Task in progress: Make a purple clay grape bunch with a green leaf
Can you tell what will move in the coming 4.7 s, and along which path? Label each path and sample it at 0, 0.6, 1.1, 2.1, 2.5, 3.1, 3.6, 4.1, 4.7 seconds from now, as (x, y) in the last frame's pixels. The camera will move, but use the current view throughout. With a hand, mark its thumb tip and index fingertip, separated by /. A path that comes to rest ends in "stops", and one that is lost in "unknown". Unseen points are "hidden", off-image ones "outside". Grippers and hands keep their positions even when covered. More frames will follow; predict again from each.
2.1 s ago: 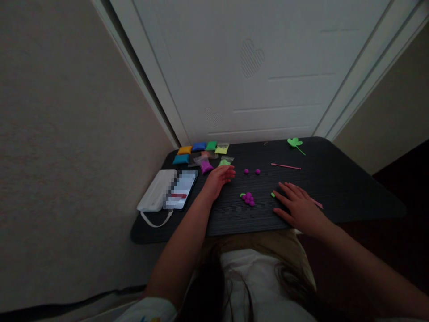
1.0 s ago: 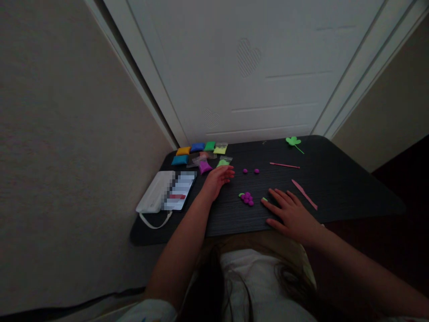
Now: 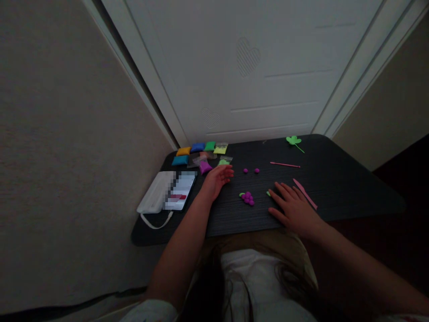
small green clay piece: (268, 193) (266, 194) (262, 189) (252, 178) (253, 185) stops
left hand: (226, 167)/(231, 167) (225, 166)/(231, 167) (224, 166)/(230, 167) (235, 171)/(239, 171) (230, 168)/(235, 168) stops
right hand: (270, 213)/(267, 195) (269, 213)/(266, 194) (269, 213)/(266, 194) (254, 182)/(251, 177) (252, 184)/(253, 185) (257, 182)/(267, 188) (256, 186)/(271, 198) (253, 187)/(270, 198) (252, 187)/(271, 198)

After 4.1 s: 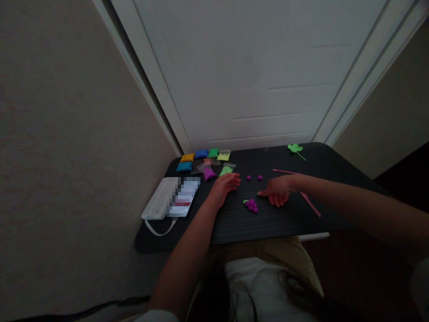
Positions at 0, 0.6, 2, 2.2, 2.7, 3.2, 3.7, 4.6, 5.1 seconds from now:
small green clay piece: (259, 194) (258, 194) (264, 187) (261, 180) (257, 193) (253, 189) (255, 196) stops
left hand: (234, 176)/(239, 175) (234, 175)/(239, 175) (234, 175)/(239, 175) (245, 181)/(248, 178) (249, 195)/(254, 191) (245, 191)/(250, 187) (250, 195)/(252, 194) (251, 199)/(255, 196) (250, 201)/(251, 192)
right hand: (257, 194)/(273, 205) (255, 194)/(274, 205) (263, 186)/(272, 199) (263, 183)/(263, 181) (258, 200)/(259, 188) (257, 197)/(255, 186) (256, 205)/(251, 193) (258, 207)/(256, 196) (261, 207)/(253, 197)

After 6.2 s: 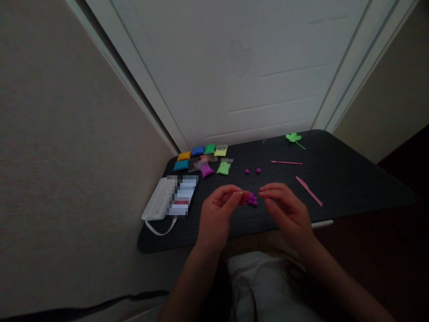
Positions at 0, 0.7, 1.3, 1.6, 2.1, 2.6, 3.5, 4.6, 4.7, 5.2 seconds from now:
small green clay piece: (241, 191) (224, 186) (220, 186) (220, 186) (220, 186) (219, 186) (220, 187) hidden hidden hidden
purple clay grape bunch with green leaf: (252, 199) (250, 197) (253, 190) (263, 180) (268, 189) (286, 188) (287, 183) (251, 183) (249, 189) (251, 194)
left hand: (241, 195)/(241, 190) (224, 186)/(223, 186) (219, 187)/(219, 185) (219, 187)/(219, 183) (219, 188)/(218, 185) (219, 187)/(220, 183) (218, 186)/(219, 185) (230, 191)/(234, 201) (228, 190)/(232, 198) (230, 191)/(231, 186)
right hand: (268, 202)/(260, 197) (254, 199)/(254, 189) (250, 199)/(253, 181) (252, 192)/(266, 167) (257, 199)/(272, 176) (301, 195)/(266, 173) (305, 177)/(253, 183) (247, 194)/(253, 177) (247, 194)/(251, 184) (248, 200)/(253, 188)

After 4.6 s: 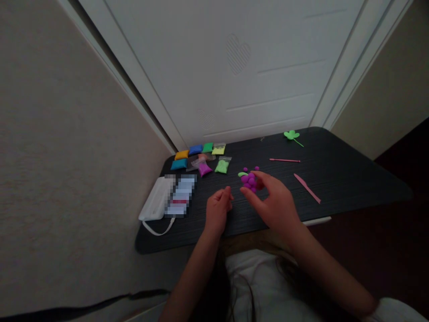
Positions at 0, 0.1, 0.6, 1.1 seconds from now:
purple clay grape bunch with green leaf: (249, 182) (247, 187) (249, 193) (249, 193)
left hand: (228, 190)/(232, 199) (226, 189)/(230, 196) (228, 189)/(229, 184) (230, 190)/(235, 187)
right hand: (245, 192)/(251, 175) (245, 193)/(249, 182) (246, 198)/(251, 186) (259, 189)/(255, 184)

